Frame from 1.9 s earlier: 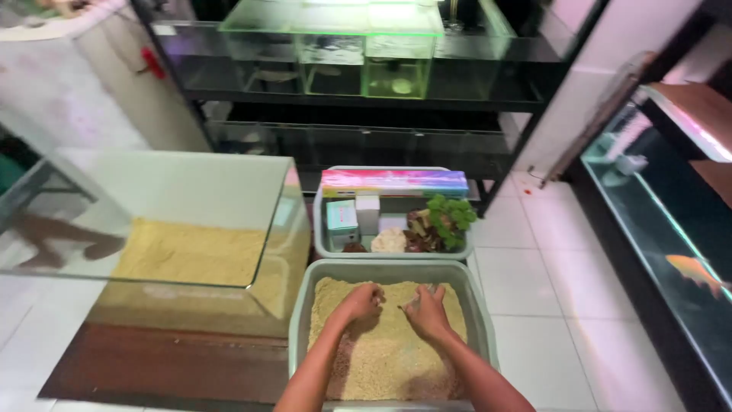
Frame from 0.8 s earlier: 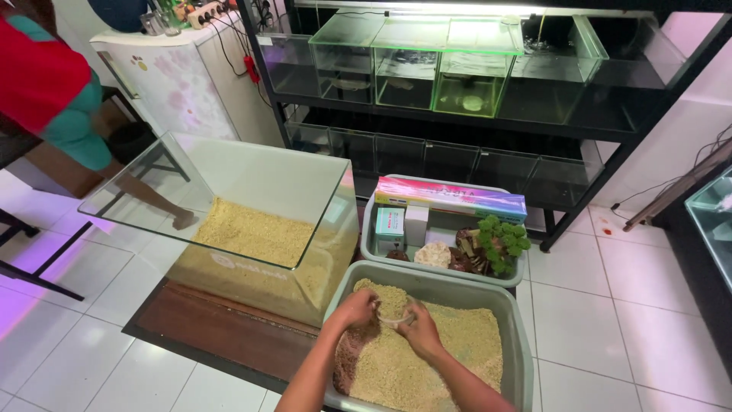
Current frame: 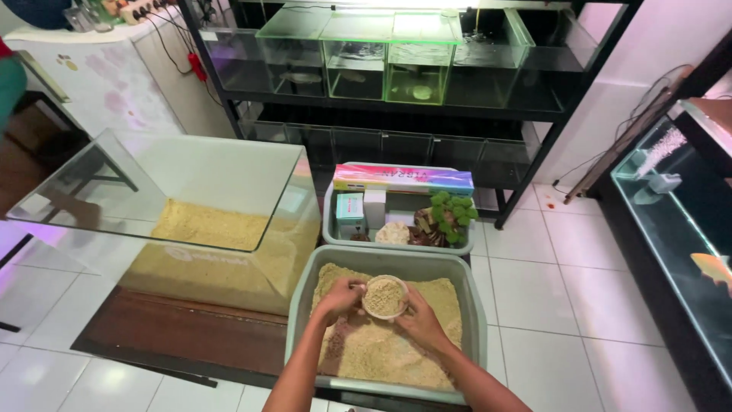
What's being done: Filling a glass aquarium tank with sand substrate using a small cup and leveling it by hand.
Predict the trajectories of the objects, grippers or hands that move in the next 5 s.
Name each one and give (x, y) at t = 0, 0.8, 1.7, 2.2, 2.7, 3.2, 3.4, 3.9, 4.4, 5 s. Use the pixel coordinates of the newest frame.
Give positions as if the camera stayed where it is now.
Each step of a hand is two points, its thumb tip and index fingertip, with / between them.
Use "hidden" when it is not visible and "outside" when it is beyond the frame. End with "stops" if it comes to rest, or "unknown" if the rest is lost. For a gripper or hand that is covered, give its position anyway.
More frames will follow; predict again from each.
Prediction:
small translucent plastic cup: (384, 298) (405, 286) (249, 202) (139, 185) (141, 185) (200, 205) (197, 202) (226, 209) (236, 194) (257, 205)
left hand: (366, 286)/(371, 287) (386, 270)/(388, 275) (229, 192)/(238, 190) (116, 186)/(128, 187) (136, 166)/(143, 169) (163, 179)/(162, 185) (172, 186)/(173, 192) (165, 185)/(168, 189) (160, 166)/(169, 174) (213, 182)/(220, 188)
right hand: (383, 317)/(388, 286) (395, 314)/(415, 260) (240, 227)/(254, 211) (141, 206)/(153, 196) (149, 200)/(153, 196) (204, 216)/(212, 210) (197, 213)/(211, 210) (228, 217)/(240, 218) (234, 200)/(253, 200) (255, 208)/(273, 211)

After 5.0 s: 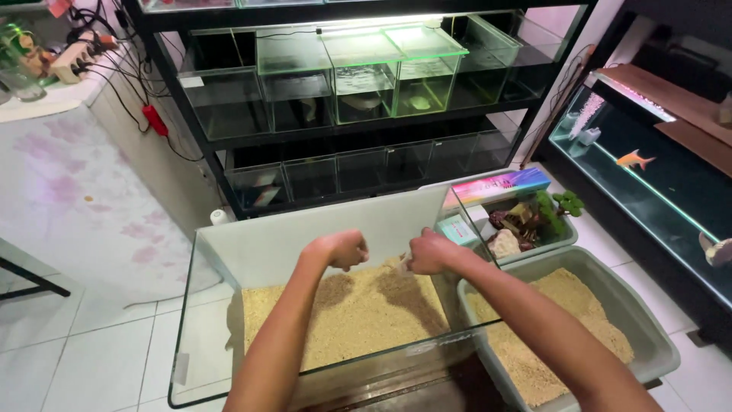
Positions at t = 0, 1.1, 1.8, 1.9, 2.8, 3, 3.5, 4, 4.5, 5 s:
small translucent plastic cup: (407, 264) (337, 267) (296, 269) (297, 270) (310, 269) (312, 268) (304, 267) (299, 266) (291, 265) (281, 257)
left hand: (366, 256)/(363, 261) (328, 264)/(325, 268) (299, 261)/(296, 254) (300, 263)/(297, 258) (303, 257)/(308, 265) (307, 255)/(309, 264) (305, 258)/(304, 251) (305, 257)/(301, 253) (296, 256)/(289, 253) (278, 251)/(272, 255)
right hand: (415, 269)/(423, 265) (347, 252)/(352, 246) (296, 326)/(275, 305) (290, 324)/(273, 313) (408, 275)/(413, 273) (417, 291)/(409, 285) (318, 304)/(304, 298) (399, 287)/(395, 285) (352, 307)/(350, 302) (323, 322)/(298, 304)

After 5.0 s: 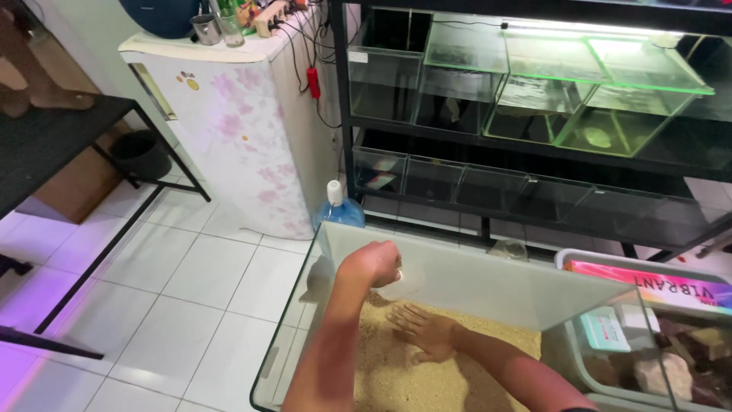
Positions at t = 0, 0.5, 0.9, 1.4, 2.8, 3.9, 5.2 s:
small translucent plastic cup: (392, 284) (394, 285) (399, 288) (445, 304) outside outside outside
left hand: (391, 276)/(385, 279) (388, 278)/(393, 274) (398, 278)/(396, 284) (433, 291)/(429, 296) outside outside outside
right hand: (407, 364)/(386, 325) (318, 342)/(338, 341) (437, 366)/(412, 331) (473, 323)/(474, 304) outside outside outside

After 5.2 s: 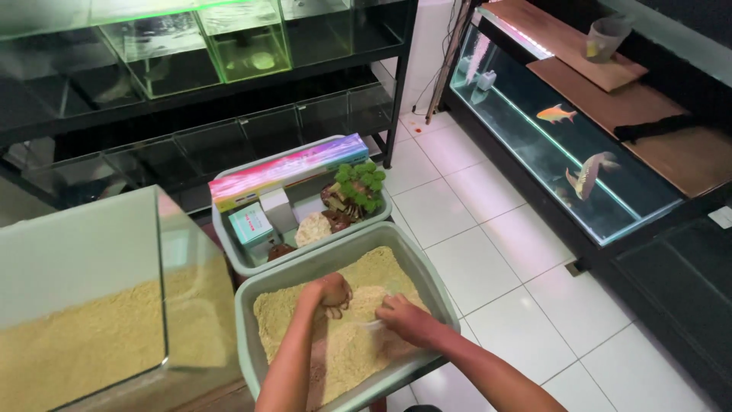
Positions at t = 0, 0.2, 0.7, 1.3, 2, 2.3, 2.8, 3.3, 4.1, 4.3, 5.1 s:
small translucent plastic cup: (369, 309) (358, 309) (336, 279) (107, 267) (98, 271) (54, 313) (47, 299) (121, 315) (48, 331) (56, 318) (1, 319)
left hand: (340, 295)/(348, 305) (344, 301)/(339, 307) (305, 267)/(314, 267) (69, 263)/(90, 259) (35, 282)/(57, 277) (64, 281)/(80, 282) (30, 281)/(50, 282) (4, 301)/(12, 300) outside/(5, 306) outside/(11, 304) outside
right hand: (391, 320)/(387, 323) (365, 327)/(370, 329) (359, 306)/(351, 295) (148, 285)/(126, 276) (121, 290)/(121, 272) (81, 322)/(81, 302) (40, 322)/(63, 302) (120, 291)/(110, 283) (46, 312)/(48, 305) (65, 296)/(54, 293) outside/(17, 275)

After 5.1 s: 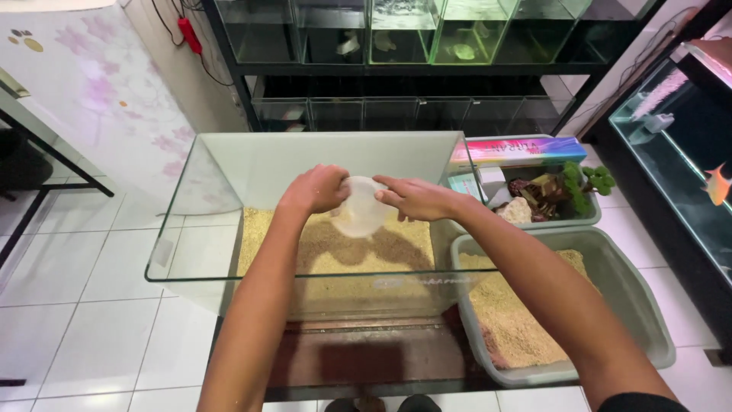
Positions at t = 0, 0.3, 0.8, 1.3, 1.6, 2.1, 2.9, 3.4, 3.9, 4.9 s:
small translucent plastic cup: (358, 207) (318, 201) (288, 190) (287, 172) (289, 174) (292, 175) (291, 176) (293, 179) (294, 180) (300, 181)
left hand: (349, 192)/(341, 196) (307, 181)/(304, 185) (274, 185)/(277, 180) (265, 161)/(277, 166) (268, 163)/(277, 169) (261, 167)/(276, 173) (263, 168)/(278, 173) (274, 167)/(281, 171) (273, 169)/(285, 170) (273, 170)/(294, 174)
right hand: (382, 194)/(374, 179) (366, 206)/(359, 188) (333, 256)/(318, 232) (292, 246)/(273, 230) (343, 250)/(330, 227) (369, 277)/(338, 265) (338, 298)/(313, 300) (339, 255)/(321, 244) (400, 252)/(403, 251) (375, 285)/(374, 291)

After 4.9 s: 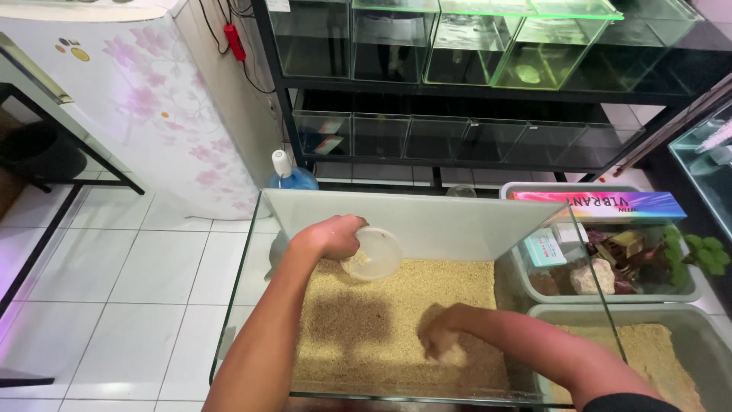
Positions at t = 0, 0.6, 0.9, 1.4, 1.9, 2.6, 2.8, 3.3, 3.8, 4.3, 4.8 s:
small translucent plastic cup: (371, 253) (387, 266) (408, 273) (478, 275) (523, 297) (524, 305) (524, 307) (520, 307) (475, 320) (467, 300) (482, 297)
left hand: (342, 241)/(362, 241) (371, 252)/(390, 242) (394, 253)/(412, 242) (413, 296)/(434, 253) (435, 327)/(460, 298) (454, 327)/(481, 308) (464, 315)/(489, 298) (476, 345)/(498, 319) (475, 382)/(502, 367) (472, 380)/(494, 365) (470, 335)/(476, 320)
right hand: (436, 359)/(431, 361) (449, 304)/(439, 299) (435, 300)/(420, 243) (509, 281)/(488, 251) (555, 324)/(541, 288) (557, 316)/(545, 299) (552, 315)/(543, 299) (546, 310)/(539, 296) (502, 318)/(493, 310) (493, 304)/(485, 288) (503, 298)/(494, 278)

